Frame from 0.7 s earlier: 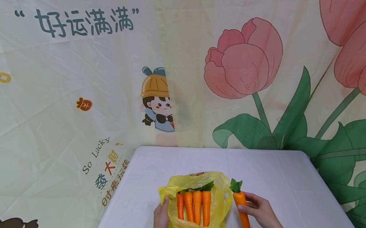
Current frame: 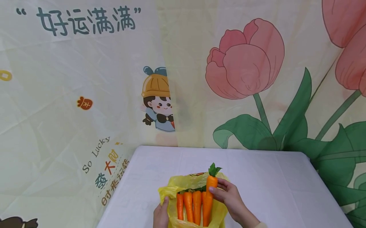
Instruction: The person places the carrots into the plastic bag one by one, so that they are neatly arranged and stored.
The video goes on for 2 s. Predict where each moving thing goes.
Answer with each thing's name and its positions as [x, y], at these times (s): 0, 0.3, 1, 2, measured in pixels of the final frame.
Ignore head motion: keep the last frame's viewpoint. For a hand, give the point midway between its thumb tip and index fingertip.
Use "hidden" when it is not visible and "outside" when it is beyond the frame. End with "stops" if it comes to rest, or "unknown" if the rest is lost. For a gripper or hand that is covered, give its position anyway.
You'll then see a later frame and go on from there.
orange carrot with green leaves: [210, 192] [205, 197] [208, 202] [213, 201]
right hand: [201, 181] [196, 185] [199, 193] [203, 192]

